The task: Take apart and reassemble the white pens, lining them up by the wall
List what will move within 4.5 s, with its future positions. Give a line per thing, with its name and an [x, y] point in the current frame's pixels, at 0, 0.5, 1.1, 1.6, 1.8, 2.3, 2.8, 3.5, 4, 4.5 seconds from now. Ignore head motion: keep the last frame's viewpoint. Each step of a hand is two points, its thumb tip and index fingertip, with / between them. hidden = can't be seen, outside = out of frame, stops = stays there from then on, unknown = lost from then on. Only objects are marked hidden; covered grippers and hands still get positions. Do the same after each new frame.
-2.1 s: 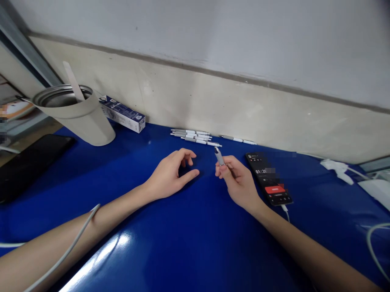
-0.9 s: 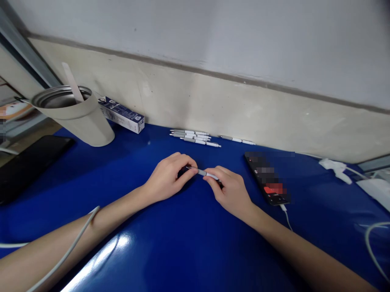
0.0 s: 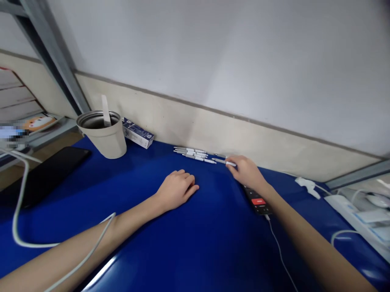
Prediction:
white pen with grey grip: [200, 158] [200, 158] [200, 158] [200, 158] [199, 160] [199, 176] [199, 186] stops
left hand: [199, 187]/[190, 189] [194, 189]/[192, 188] [195, 191]/[196, 189] [196, 191]/[190, 191] [196, 191]/[190, 191] [190, 177]/[191, 168] [197, 186]/[196, 186] stops
right hand: [228, 165]/[224, 164] [186, 181]/[183, 186] [182, 185]/[187, 192] [201, 162]/[200, 160] [200, 162]/[200, 162] [203, 179]/[201, 178] [202, 187]/[201, 190] stops

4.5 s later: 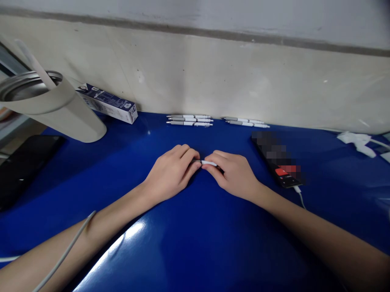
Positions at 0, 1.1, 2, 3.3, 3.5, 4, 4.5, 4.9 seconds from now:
white pen with grey grip: [202, 162] [202, 163] [207, 159] [209, 156] [213, 153] [210, 156] stops
left hand: [199, 164]/[198, 162] [199, 166]/[200, 160] [192, 158]/[198, 156] [187, 153]/[189, 154] [182, 149]/[186, 150] [186, 152]/[190, 152] [181, 157]/[187, 151] [171, 158]/[180, 153]
right hand: [206, 165]/[207, 166] [206, 164]/[206, 166] [211, 160]/[205, 159] [212, 158]/[207, 156] stops

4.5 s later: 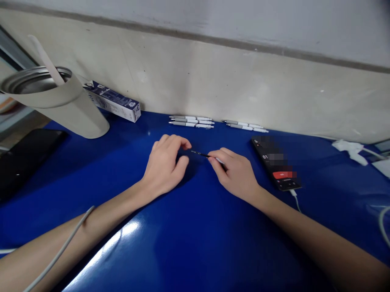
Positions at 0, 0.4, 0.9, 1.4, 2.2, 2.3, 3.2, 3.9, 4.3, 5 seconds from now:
white pen with grey grip: [211, 157] [212, 156] [212, 157] [212, 156] [210, 156] [210, 156] [208, 159] [205, 163] stops
left hand: [183, 156]/[189, 151] [172, 157]/[182, 153] [179, 153]/[181, 149] [180, 148]/[187, 147] [185, 149]/[192, 150] [186, 150]/[193, 150] [196, 158]/[202, 155] [201, 164]/[201, 161] [201, 163]/[200, 163] [201, 165]/[204, 162]
right hand: [213, 159]/[208, 158] [213, 158]/[208, 157] [213, 158]/[208, 157] [213, 157]/[208, 157] [213, 157]/[208, 157] [213, 158]/[208, 157] [210, 163]/[207, 157] [209, 164]/[205, 162] [208, 167]/[203, 163] [208, 167]/[205, 167]

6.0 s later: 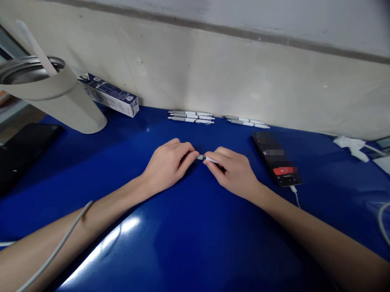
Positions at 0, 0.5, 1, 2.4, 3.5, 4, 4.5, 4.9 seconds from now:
left hand: [197, 153]/[192, 158] [199, 156]/[200, 155] [200, 157]/[199, 151] [198, 154]/[198, 147] [202, 155]/[196, 156] [198, 153]/[198, 149] [198, 152]/[195, 153] [196, 151]/[195, 153]

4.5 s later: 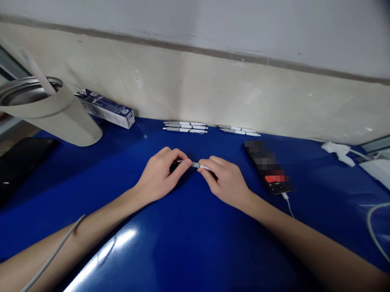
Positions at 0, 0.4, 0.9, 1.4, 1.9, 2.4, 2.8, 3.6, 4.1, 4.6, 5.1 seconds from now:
white pen with grey grip: [200, 165] [199, 166] [201, 169] [200, 168] [241, 131] [234, 130] [245, 137] stops
white pen with grey grip: [185, 130] [185, 130] [185, 130] [185, 130] [185, 130] [185, 130] [186, 130] [197, 158] [197, 165] [197, 166] [197, 161]
left hand: [190, 163]/[188, 164] [189, 162]/[189, 164] [192, 168]/[188, 170] [193, 168]/[188, 169] [187, 167]/[187, 160] [186, 167]/[186, 164] [187, 168]/[186, 166] [185, 159]/[186, 159] [191, 165]/[183, 171] [192, 164]/[180, 174] [188, 162]/[188, 159]
right hand: [203, 169]/[198, 168] [202, 169]/[198, 167] [202, 171]/[198, 172] [202, 170]/[200, 174] [241, 132]/[236, 129] [229, 130]/[224, 129] [189, 136]/[185, 131] [200, 161]/[197, 162] [201, 165]/[199, 169] [201, 168]/[202, 167] [201, 164]/[199, 165]

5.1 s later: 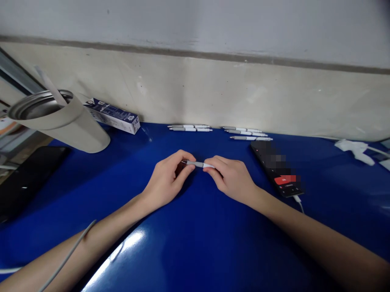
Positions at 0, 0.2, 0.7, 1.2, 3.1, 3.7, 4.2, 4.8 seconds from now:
white pen with grey grip: [203, 165] [202, 168] [201, 166] [202, 166] [211, 162] [208, 167] [207, 166] [208, 163]
left hand: [194, 166]/[194, 163] [192, 162]/[189, 173] [196, 168]/[195, 165] [197, 168]/[195, 163] [172, 156]/[176, 153] [192, 165]/[192, 167] [191, 164]/[192, 166] [187, 160]/[190, 163]

